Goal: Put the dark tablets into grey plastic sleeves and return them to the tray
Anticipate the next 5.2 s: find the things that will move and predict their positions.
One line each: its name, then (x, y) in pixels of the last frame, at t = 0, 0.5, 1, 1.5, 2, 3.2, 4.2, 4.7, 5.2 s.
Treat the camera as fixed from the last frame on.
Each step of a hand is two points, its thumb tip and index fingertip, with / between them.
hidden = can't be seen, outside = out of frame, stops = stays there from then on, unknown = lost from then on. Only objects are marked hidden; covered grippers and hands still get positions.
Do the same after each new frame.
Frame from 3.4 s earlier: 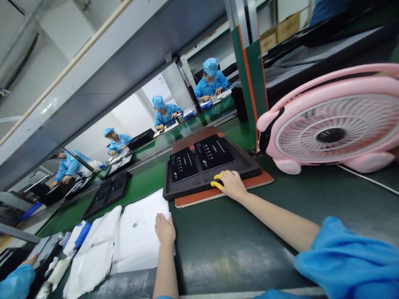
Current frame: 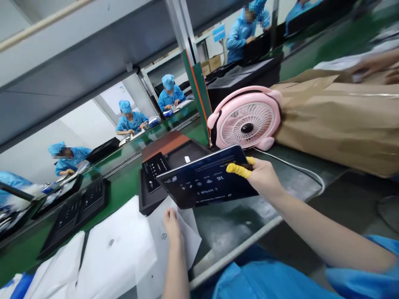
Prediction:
dark tablet: (209, 178) (199, 202) (173, 210) (181, 206) (183, 197) (189, 163) (194, 158) stops
dark tablet: (156, 171) (156, 171) (156, 171) (156, 171) (156, 171) (156, 171) (156, 171) (156, 171) (164, 174)
grey plastic sleeve: (171, 245) (166, 230) (166, 214) (180, 209) (180, 197) (188, 164) (195, 160) stops
left hand: (169, 208)/(171, 215) (157, 203)/(159, 211) (206, 192)/(207, 197) (172, 191)/(169, 193) (160, 194)/(159, 194) (174, 151)/(174, 153) (137, 214)/(134, 214) (123, 222)/(128, 222) (134, 223)/(137, 225)
right hand: (226, 167)/(227, 163) (211, 200)/(213, 197) (192, 195)/(194, 201) (187, 179)/(189, 179) (200, 148)/(199, 148) (189, 221)/(196, 219) (189, 200)/(192, 203) (177, 184)/(177, 187) (150, 162)/(151, 157)

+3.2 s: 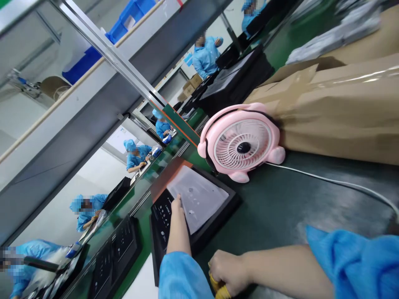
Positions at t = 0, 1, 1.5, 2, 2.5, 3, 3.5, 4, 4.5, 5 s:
dark tablet: (199, 198) (204, 190) stops
dark tablet: (163, 216) (163, 216) (163, 216) (176, 217) (159, 215) (162, 224) outside outside (171, 278) outside
grey plastic sleeve: (199, 198) (205, 192) stops
grey plastic sleeve: hidden outside outside outside outside outside outside outside (143, 298) outside
left hand: (178, 189)/(179, 191) (151, 292)/(149, 292) outside outside outside outside outside outside (189, 288)/outside (155, 274)/(146, 254)
right hand: outside (207, 265)/(214, 265) (186, 242)/(189, 244) (158, 206)/(158, 198) (138, 206)/(145, 196) (161, 208)/(173, 199) (212, 279)/(217, 265) (198, 287)/(203, 280) (190, 256)/(191, 252) (172, 268)/(178, 265)

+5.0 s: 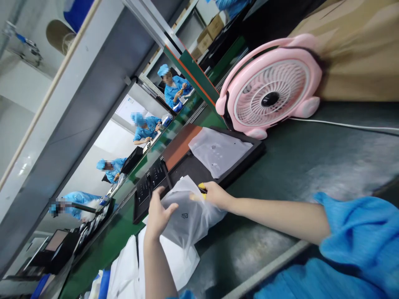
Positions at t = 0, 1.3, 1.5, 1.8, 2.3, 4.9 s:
dark tablet: (187, 214) (178, 181) (187, 186) (174, 150) stops
dark tablet: (156, 173) (156, 173) (156, 173) (156, 173) (156, 173) (157, 185)
grey plastic sleeve: (186, 214) (176, 180) (186, 186) (174, 150) stops
black tray: (209, 164) (209, 164) (209, 164) (209, 164) (211, 158) (185, 141)
left hand: (178, 203)/(169, 193) (164, 180)/(165, 180) (174, 179)/(173, 180) (189, 190)/(184, 189) (198, 190)/(199, 192) (154, 206)/(155, 207)
right hand: (190, 200)/(195, 199) (211, 225)/(209, 221) (207, 214)/(208, 216) (212, 219)/(212, 218) (215, 201)/(216, 202) (203, 187)/(211, 189)

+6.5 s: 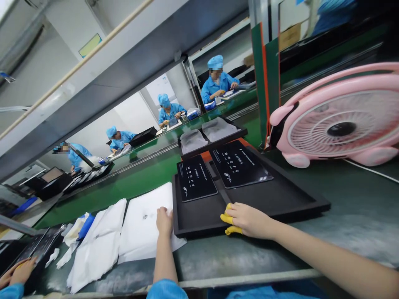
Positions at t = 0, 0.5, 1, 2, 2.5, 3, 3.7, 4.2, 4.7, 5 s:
dark tablet: (240, 164) (237, 157) (237, 157) (234, 160) (234, 156) (251, 142) (239, 214) (240, 214) (206, 225) (220, 216)
dark tablet: (196, 178) (193, 168) stops
grey plastic sleeve: (147, 224) (151, 221) (161, 218) hidden hidden (198, 234) (181, 241) (183, 212) (202, 224) (220, 219)
black tray: (231, 187) (228, 177) stops
right hand: (225, 228)/(220, 219) (224, 228)/(224, 228) (218, 226)/(223, 226) (217, 150)/(217, 144) (210, 134)/(215, 133) (262, 130)/(267, 125) (275, 217)/(269, 206) (260, 198)/(258, 196) (234, 207)/(240, 217) (234, 198)/(236, 198)

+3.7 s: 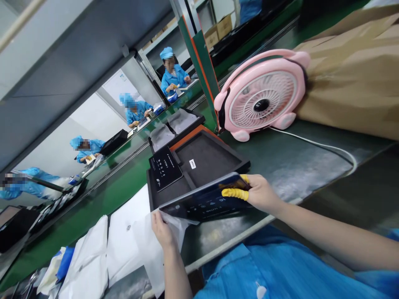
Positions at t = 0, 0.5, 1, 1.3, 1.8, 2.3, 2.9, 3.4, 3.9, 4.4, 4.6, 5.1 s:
dark tablet: (204, 199) (207, 199) (181, 219) (191, 206) (183, 199) (185, 196) (181, 202) (184, 174) (205, 159) (207, 156) stops
grey plastic sleeve: (159, 245) (158, 215) (175, 221) (188, 211) (183, 201) (185, 196) (179, 202) (183, 174) (205, 159) (207, 156) stops
grey plastic sleeve: (127, 233) (127, 233) (127, 233) (127, 233) (127, 233) (127, 233) (127, 233) (127, 233) (127, 233) (134, 234) (134, 234) (139, 232)
left hand: (156, 209)/(162, 218) (200, 224)/(199, 240) (218, 202)/(215, 209) (175, 199)/(168, 193) (161, 201)/(161, 203) (161, 207)/(163, 208) (124, 203)/(128, 204) (164, 170)/(165, 170) (181, 151)/(174, 147) (147, 209)/(147, 210) (148, 205)/(149, 209) (148, 205)/(150, 207)
right hand: (225, 197)/(222, 187) (214, 182)/(216, 179) (198, 196)/(206, 203) (194, 190)/(197, 187) (203, 186)/(204, 181) (200, 175)/(187, 147) (185, 182)/(188, 185) (210, 245)/(199, 227) (195, 226)/(198, 220) (194, 223)/(201, 223) (190, 218)/(197, 219) (163, 182)/(164, 180)

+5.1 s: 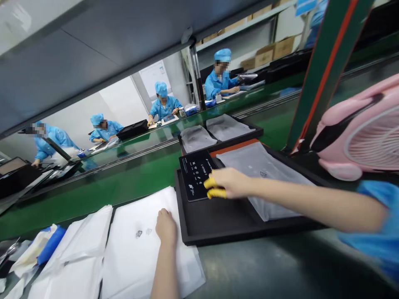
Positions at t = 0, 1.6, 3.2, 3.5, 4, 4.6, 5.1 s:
dark tablet: (199, 174) (392, 219) (298, 271) (280, 269) (244, 247) (256, 253) (236, 239)
grey plastic sleeve: (148, 245) outside outside outside hidden hidden outside
left hand: (167, 213)/(169, 216) (254, 254)/(253, 249) (220, 253)/(211, 242) (279, 294)/outside (291, 260)/(287, 290) (283, 249)/(260, 229) (217, 224)/(199, 213)
right hand: (209, 196)/(207, 192) outside outside/(350, 282) (348, 276)/(312, 250) (297, 242)/(289, 235) (291, 251)/(290, 250) (347, 256)/(319, 227)

